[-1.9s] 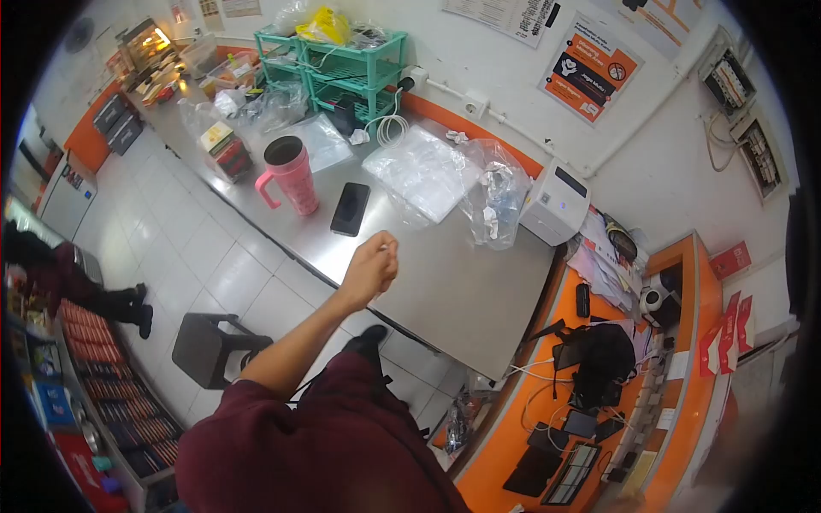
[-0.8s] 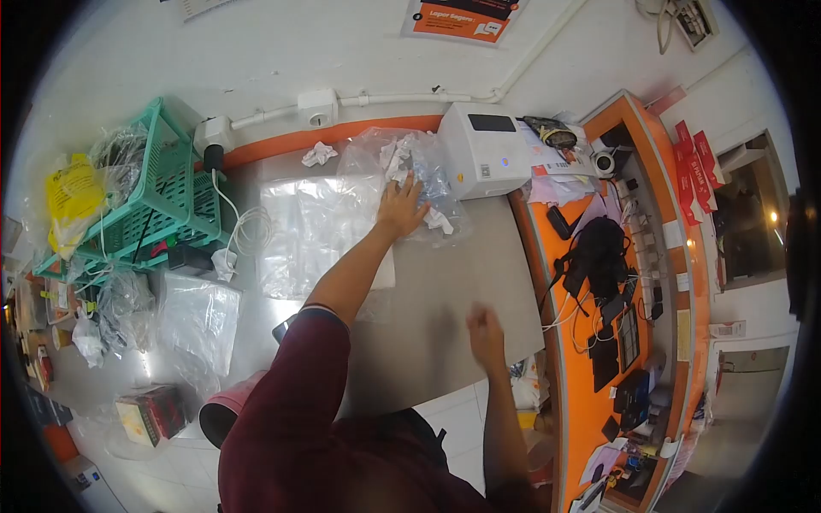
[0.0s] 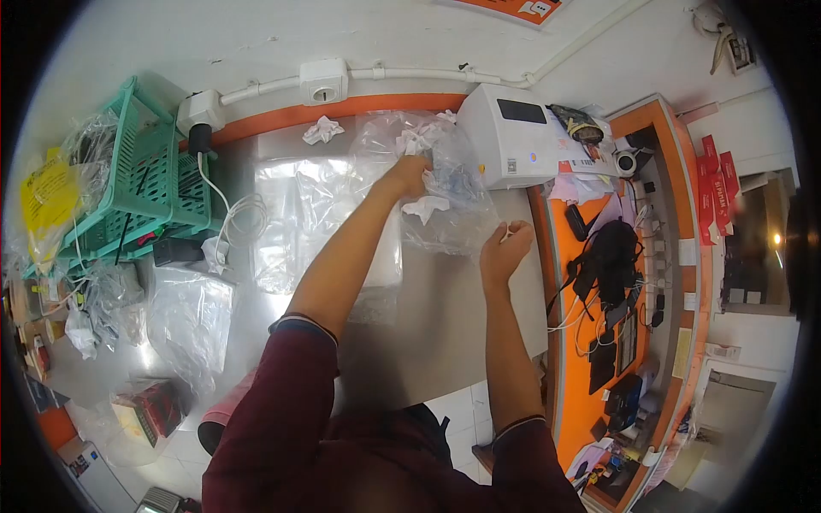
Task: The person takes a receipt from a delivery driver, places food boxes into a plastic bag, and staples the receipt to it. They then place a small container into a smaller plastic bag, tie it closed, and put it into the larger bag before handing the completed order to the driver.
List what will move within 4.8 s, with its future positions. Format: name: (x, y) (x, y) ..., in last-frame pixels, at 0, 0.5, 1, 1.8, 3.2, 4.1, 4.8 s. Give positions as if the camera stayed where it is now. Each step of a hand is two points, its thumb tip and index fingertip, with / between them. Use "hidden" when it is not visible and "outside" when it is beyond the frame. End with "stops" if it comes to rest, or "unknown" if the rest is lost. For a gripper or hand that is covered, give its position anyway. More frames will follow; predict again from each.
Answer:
white paper receipt: hidden hidden hidden hidden hidden (729, 322) outside
clear bag of crumpled paper scraps: (434, 182) (420, 162) (430, 161) (421, 159) (436, 173) stops
left hand: (420, 181)/(430, 172) (424, 183)/(427, 180) (431, 220)/(426, 215) (411, 163)/(404, 135) (508, 341)/(504, 327) (501, 354)/(493, 341) outside
right hand: (503, 220)/(509, 222) (429, 197)/(447, 186) (438, 201)/(454, 177) (511, 241)/(522, 229) (724, 304)/(721, 294) (728, 330)/(724, 329) outside

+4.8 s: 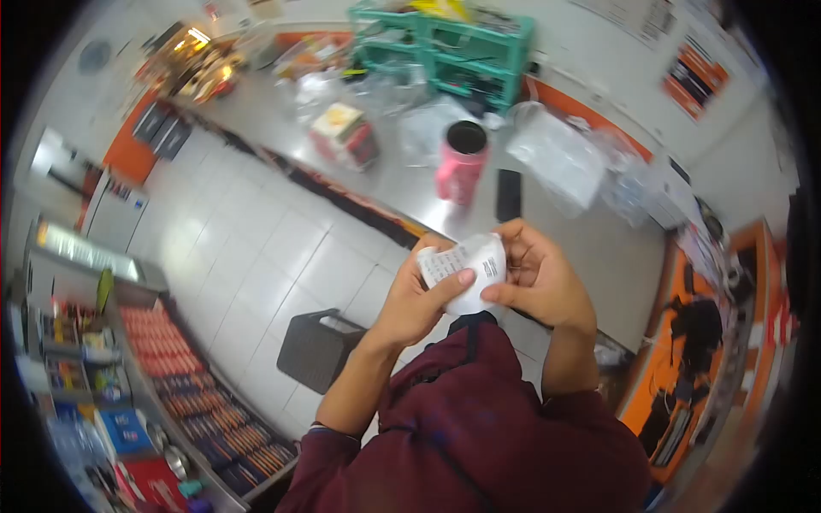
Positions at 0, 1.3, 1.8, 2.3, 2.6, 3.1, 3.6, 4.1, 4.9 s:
clear plastic bag with food boxes: (341, 136) (325, 111) (318, 105) (313, 96) (320, 99) (320, 103) (305, 78) (304, 73) (319, 88)
white paper receipt: (464, 271) (320, 101) (311, 112) (336, 110) (332, 108) (334, 107) (310, 78) (310, 78) (320, 90)
left hand: (468, 268)/(456, 258) (290, 96)/(289, 96) (288, 92)/(294, 87) (304, 98)/(318, 96) (309, 108)/(325, 99) (312, 115)/(323, 108) (277, 98)/(284, 92) (299, 89)/(308, 83) (302, 94)/(310, 73)
right hand: (487, 285)/(485, 248) (316, 107)/(320, 107) (314, 109)/(327, 110) (335, 106)/(352, 103) (339, 115)/(358, 108) (317, 124)/(341, 111) (294, 93)/(313, 77) (310, 82)/(317, 76) (316, 102)/(319, 104)

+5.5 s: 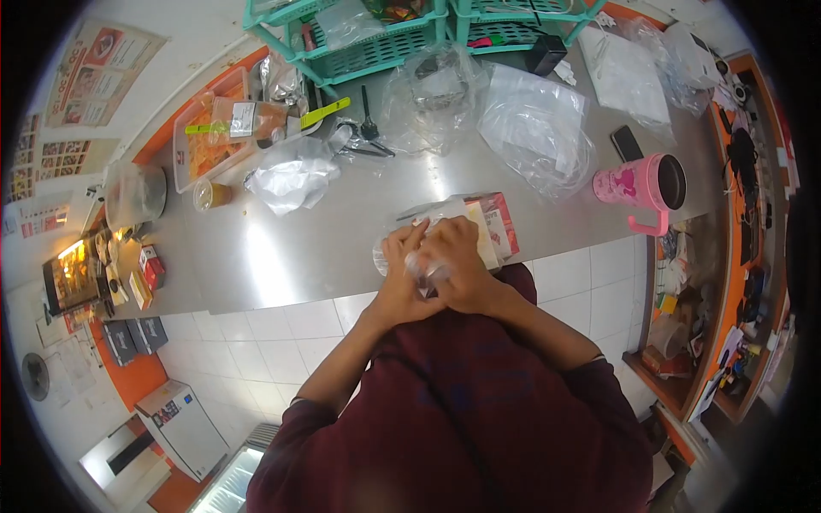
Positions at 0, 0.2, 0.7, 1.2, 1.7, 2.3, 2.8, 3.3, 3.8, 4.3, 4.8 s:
clear plastic bag with food boxes: (455, 235) (467, 232) (472, 230) (456, 202) (402, 197) (369, 234) (367, 241) (363, 242) stops
white paper receipt: (446, 215) (447, 219) (450, 232) (405, 181) (388, 219) (359, 234) (379, 236) (376, 238) (374, 238) (374, 235) (369, 228)
thin white cable tie: hidden hidden hidden hidden hidden hidden hidden hidden hidden (457, 117) (381, 245)
left hand: (439, 268)/(439, 245) (461, 259)/(456, 239) (422, 238)/(427, 251) unknown
right hand: (423, 274)/(416, 249) (413, 271)/(407, 256) (518, 273)/(527, 214) (430, 238)/(413, 166) (490, 177)/(430, 169) (453, 89)/(452, 87) (439, 88)/(442, 82) (441, 88)/(447, 79) (445, 87)/(445, 83) (438, 118)/(442, 113) (374, 253)/(373, 245)

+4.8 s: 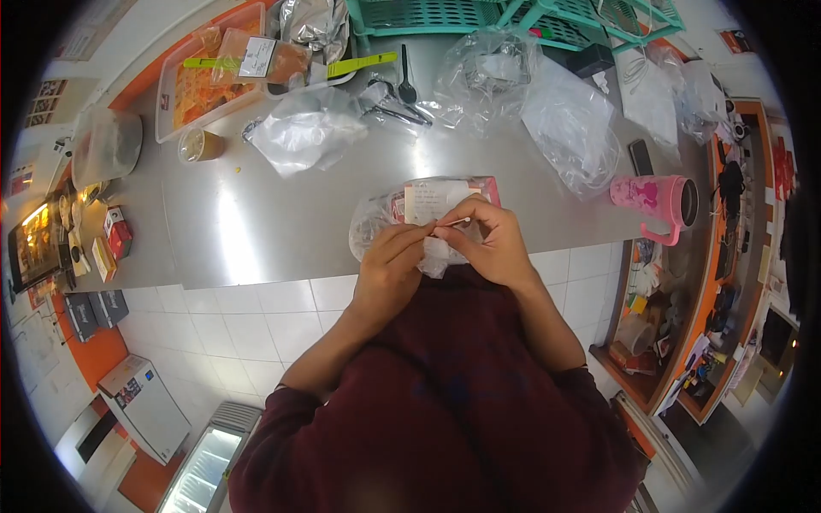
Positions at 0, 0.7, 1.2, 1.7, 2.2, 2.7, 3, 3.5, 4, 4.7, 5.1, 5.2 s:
clear plastic bag with food boxes: (427, 215) (432, 216) (443, 213) (436, 215) (432, 215) (432, 215) (430, 215) (431, 214) (426, 220) (518, 244) (680, 339) (693, 347)
white paper receipt: (436, 201) (438, 207) (442, 204) (442, 207) (439, 207) (440, 208) (439, 208) (440, 207) (434, 205) (531, 240) (686, 336) (698, 345)
thin white cable tie: (450, 223) (447, 237) (424, 275) (438, 244) (439, 244) (439, 242) (440, 242) (436, 233) (443, 231) (625, 326) (676, 357) (705, 353)
left hand: (415, 259)/(425, 248) (418, 261)/(441, 245) (430, 238)/(426, 229) (431, 241)/(430, 230) (432, 239)/(433, 229) (431, 240)/(431, 230) (429, 237)/(428, 229) (429, 239)/(427, 230) (422, 255)/(432, 240) (533, 311)/(553, 299) (678, 382)/(685, 381) (688, 380)/(695, 380)
right hand: (444, 232)/(442, 222) (462, 239)/(459, 232) (443, 269)/(436, 262) (443, 252)/(446, 243) (448, 251)/(449, 241) (445, 248)/(448, 239) (447, 248)/(450, 239) (441, 243)/(445, 235) (450, 221)/(450, 219) (535, 294)/(555, 244) (650, 361)/(666, 347) (669, 363)/(681, 356)

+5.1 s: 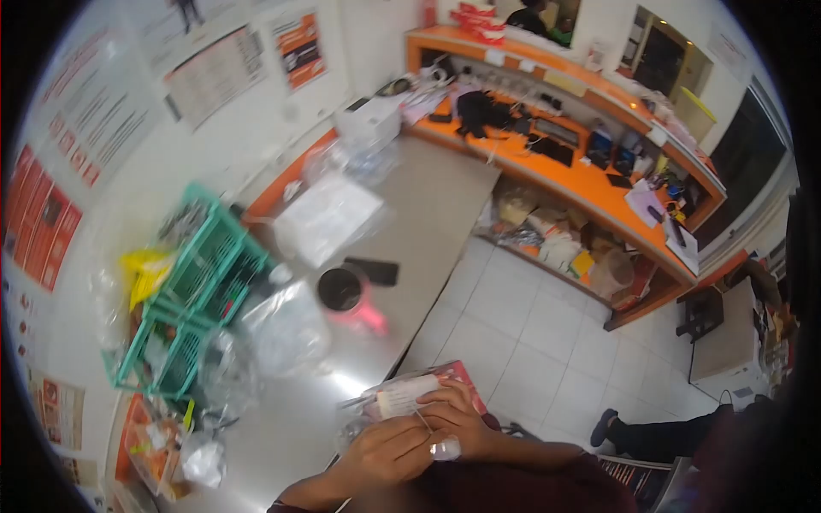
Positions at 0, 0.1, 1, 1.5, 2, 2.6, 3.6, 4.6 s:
clear plastic bag with food boxes: (413, 400) (483, 354) (600, 53) (564, 42) (539, 37) (538, 30) hidden hidden
white paper receipt: (408, 395) (486, 344) (606, 49) (567, 35) (539, 27) hidden hidden hidden
thin white cable tie: (423, 421) (478, 354) (619, 30) hidden hidden hidden hidden hidden
left hand: (429, 449)/(439, 439) (504, 396)/(517, 381) (520, 137)/(513, 136) unknown
right hand: (423, 442)/(416, 420) (487, 396)/(489, 375) (616, 35)/(616, 41) unknown

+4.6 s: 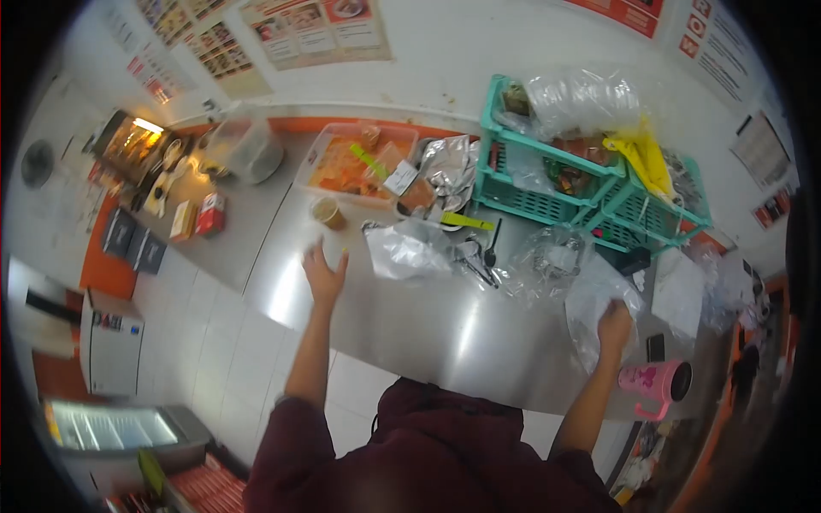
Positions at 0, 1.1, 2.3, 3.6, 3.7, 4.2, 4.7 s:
small clear plastic bag: hidden (508, 169) (621, 305) (434, 362) (415, 361) (423, 351) (407, 342)
left hand: (346, 256)/(320, 236) (428, 278)/(430, 252) (552, 209)/(573, 210) (460, 387)/(462, 354) (447, 379)/(450, 350) (412, 343)/(416, 340) (404, 315)/(391, 323)
right hand: (613, 307)/(613, 301) (521, 184)/(519, 181) (711, 295)/(693, 284) (443, 391)/(456, 383) (446, 387)/(451, 383) (451, 364)/(452, 375) (419, 355)/(433, 362)

